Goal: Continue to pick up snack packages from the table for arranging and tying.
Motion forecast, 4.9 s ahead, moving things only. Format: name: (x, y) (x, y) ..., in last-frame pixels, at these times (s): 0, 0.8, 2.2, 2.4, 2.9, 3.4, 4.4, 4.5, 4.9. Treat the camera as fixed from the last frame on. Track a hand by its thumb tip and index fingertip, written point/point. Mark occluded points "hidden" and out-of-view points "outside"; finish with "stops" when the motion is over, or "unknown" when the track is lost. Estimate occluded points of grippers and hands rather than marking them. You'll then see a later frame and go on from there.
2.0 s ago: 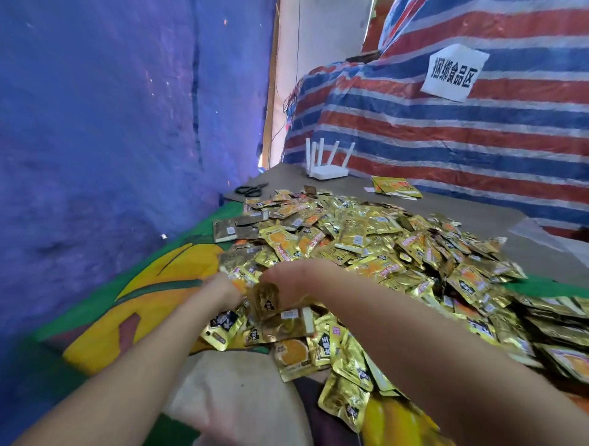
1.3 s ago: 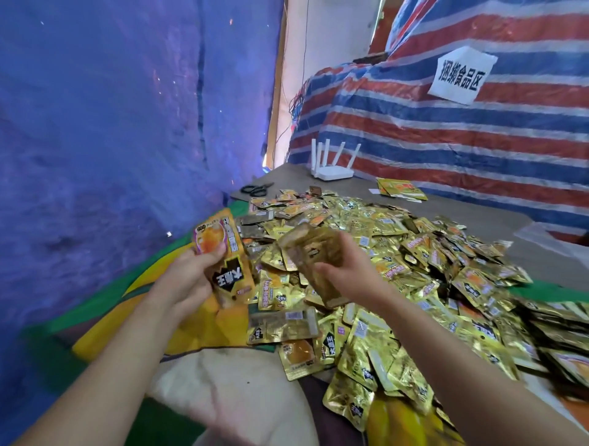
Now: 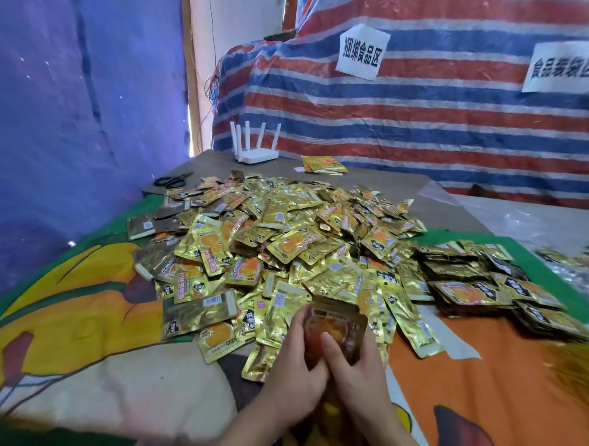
stack of gold snack packets: (334, 335) (348, 340) (341, 339) (342, 343) (338, 338) (334, 339) (334, 349) (326, 338) (313, 332)
yellow rubber band: hidden hidden hidden (551, 376) (462, 332) (343, 308) (329, 329) (319, 321) (308, 322)
left hand: (335, 349)/(321, 299) (346, 368)/(333, 313) (347, 356)/(336, 337) (346, 360)/(336, 341) (344, 358)/(334, 339) (331, 359)/(334, 326) (336, 361)/(331, 331) (330, 349)/(323, 323) (321, 341)/(318, 323)
right hand: (319, 334)/(331, 315) (332, 333)/(340, 324) (548, 379)/(558, 383) (535, 381)/(553, 389) (462, 310)/(465, 319) (343, 318)/(335, 292) (331, 352)/(329, 314) (326, 339)/(328, 316) (317, 340)/(316, 327)

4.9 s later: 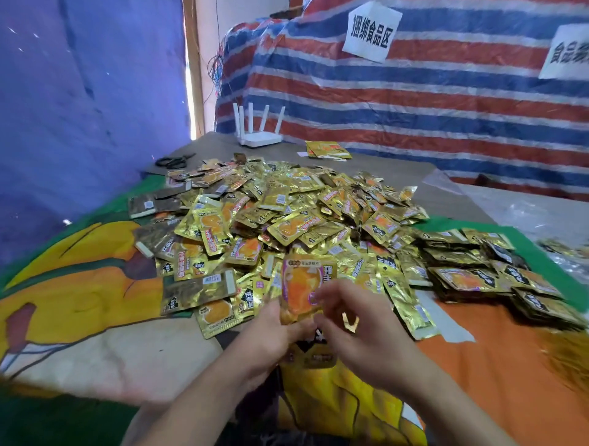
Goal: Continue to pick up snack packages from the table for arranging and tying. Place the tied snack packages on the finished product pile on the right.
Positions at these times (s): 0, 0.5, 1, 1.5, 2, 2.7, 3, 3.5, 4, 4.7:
stack of gold snack packets: (309, 308) (347, 307) (424, 294) (546, 309) (527, 304) (512, 300) (498, 291) stops
stack of gold snack packets: hidden hidden hidden hidden hidden hidden hidden (319, 309) (320, 310) (293, 286)
yellow rubber band: (306, 300) (328, 305) (365, 298) hidden hidden hidden hidden hidden hidden hidden
left hand: (318, 320)/(316, 302) (338, 319)/(317, 295) (375, 314)/(351, 296) (350, 299)/(339, 275) (338, 316)/(329, 283) (338, 314)/(327, 282) (312, 291)/(307, 275) (304, 304)/(303, 285) (312, 329)/(312, 279) (279, 286)/(286, 269)
right hand: (313, 317)/(313, 304) (342, 280)/(335, 280) (369, 298)/(365, 291) (488, 306)/(487, 314) (491, 321)/(492, 321) (485, 318)/(487, 330) (463, 302)/(464, 302) (335, 303)/(309, 280) (343, 309)/(329, 284) (371, 281)/(360, 263)

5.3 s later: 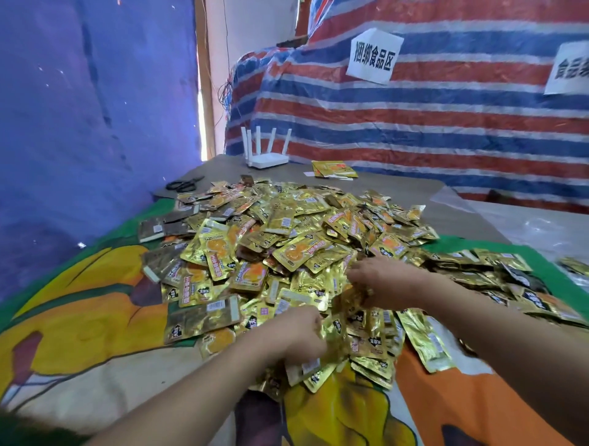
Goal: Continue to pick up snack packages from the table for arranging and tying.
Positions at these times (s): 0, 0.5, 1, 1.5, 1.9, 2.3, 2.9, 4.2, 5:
stack of gold snack packets: (322, 344) (339, 343) (287, 314) (298, 311) (286, 310) (334, 304) (339, 344) (340, 360) (341, 359)
left hand: (317, 341)/(319, 321) (322, 365)/(315, 322) (291, 322)/(275, 296) (292, 331)/(282, 303) (299, 316)/(274, 292) (329, 313)/(320, 289) (338, 378)/(328, 323) (348, 379)/(339, 347) (348, 378)/(337, 346)
right hand: (358, 301)/(352, 289) (395, 302)/(389, 290) (378, 305)/(372, 303) (363, 309)/(341, 309) (372, 310)/(361, 272) (342, 296)/(338, 288) (314, 369)/(336, 325) outside outside

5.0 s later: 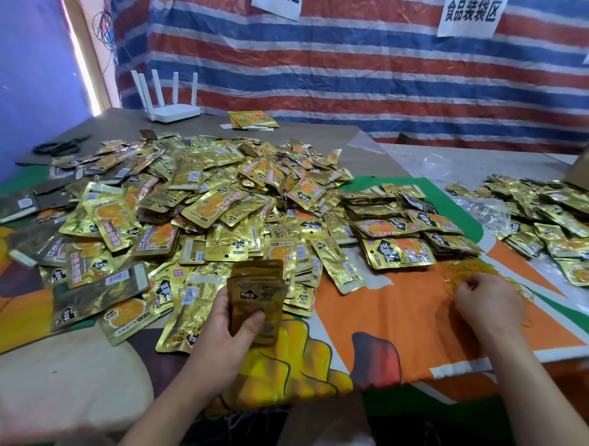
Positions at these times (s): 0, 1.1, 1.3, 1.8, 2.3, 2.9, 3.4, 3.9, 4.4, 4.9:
stack of gold snack packets: (256, 300) (254, 301) (254, 300) (245, 300) (239, 300) (235, 302) (231, 300) (243, 302) (218, 290) (256, 287)
yellow rubber band: (463, 281) (342, 282) (341, 286) (311, 280) (279, 286) (279, 301) (281, 290) (247, 294) (231, 285) (262, 280)
left hand: (262, 315)/(253, 290) (263, 314)/(254, 289) (264, 313)/(254, 286) (256, 310)/(249, 286) (236, 299)/(253, 287) (237, 299)/(257, 292) (236, 296)/(244, 282) (276, 308)/(264, 290) (230, 282)/(228, 275) (265, 278)/(263, 265)
right hand: (468, 285)/(463, 291) (338, 269)/(343, 264) (334, 269)/(341, 264) (306, 279)/(309, 271) (266, 292)/(268, 284) (281, 305)/(281, 286) (285, 268)/(276, 282) (250, 326)/(246, 279) (256, 285)/(263, 272) (261, 272)/(264, 263)

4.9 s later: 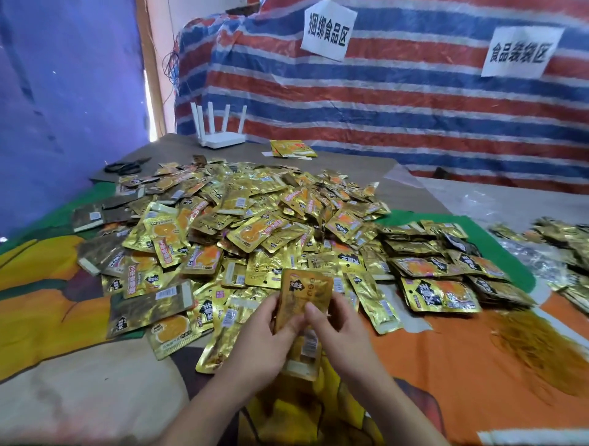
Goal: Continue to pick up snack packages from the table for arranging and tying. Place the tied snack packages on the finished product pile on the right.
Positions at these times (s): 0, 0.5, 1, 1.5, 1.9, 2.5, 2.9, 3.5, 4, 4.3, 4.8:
stack of gold snack packets: (303, 322) (349, 308) (448, 218) (436, 226) (437, 229) (432, 225) (440, 228) stops
stack of gold snack packets: hidden hidden hidden hidden hidden hidden hidden (312, 312) (309, 319) (299, 297) (270, 304)
left hand: (308, 311)/(305, 297) (345, 279)/(333, 262) (305, 294)/(297, 284) (301, 295)/(296, 290) (303, 294)/(296, 289) (302, 280)/(301, 281) (288, 283)/(290, 280) (237, 306)/(268, 291) (234, 323)/(231, 327) (220, 349)/(192, 342) (177, 329)/(174, 315)
right hand: (303, 304)/(305, 295) (347, 302)/(348, 293) (453, 213)/(450, 222) (447, 219)/(447, 221) (447, 221)/(455, 227) (445, 224)/(446, 221) (333, 287)/(336, 295) (312, 292)/(286, 293) (311, 295)/(300, 292) (308, 307)/(310, 299) (272, 310)/(277, 289)

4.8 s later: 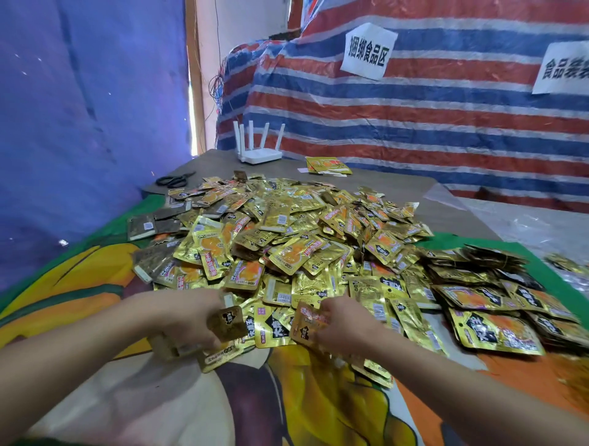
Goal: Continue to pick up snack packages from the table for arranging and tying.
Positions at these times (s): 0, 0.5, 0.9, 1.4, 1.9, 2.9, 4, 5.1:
stack of gold snack packets: (311, 326) (300, 328) (289, 355) (381, 307) (363, 300) (356, 311) (316, 324) (325, 342)
left hand: (221, 343)/(218, 328) (222, 332)/(214, 324) (202, 337)/(233, 307) (240, 328)/(232, 294) (247, 336)/(242, 315) (207, 339)/(212, 291) (315, 343)/(297, 293) (318, 377)/(316, 324)
right hand: (312, 332)/(316, 310) (305, 339)/(309, 313) (305, 361)/(303, 351) (368, 295)/(379, 297) (368, 296)/(372, 295) (351, 313)/(359, 299) (301, 341)/(316, 310) (305, 365)/(321, 327)

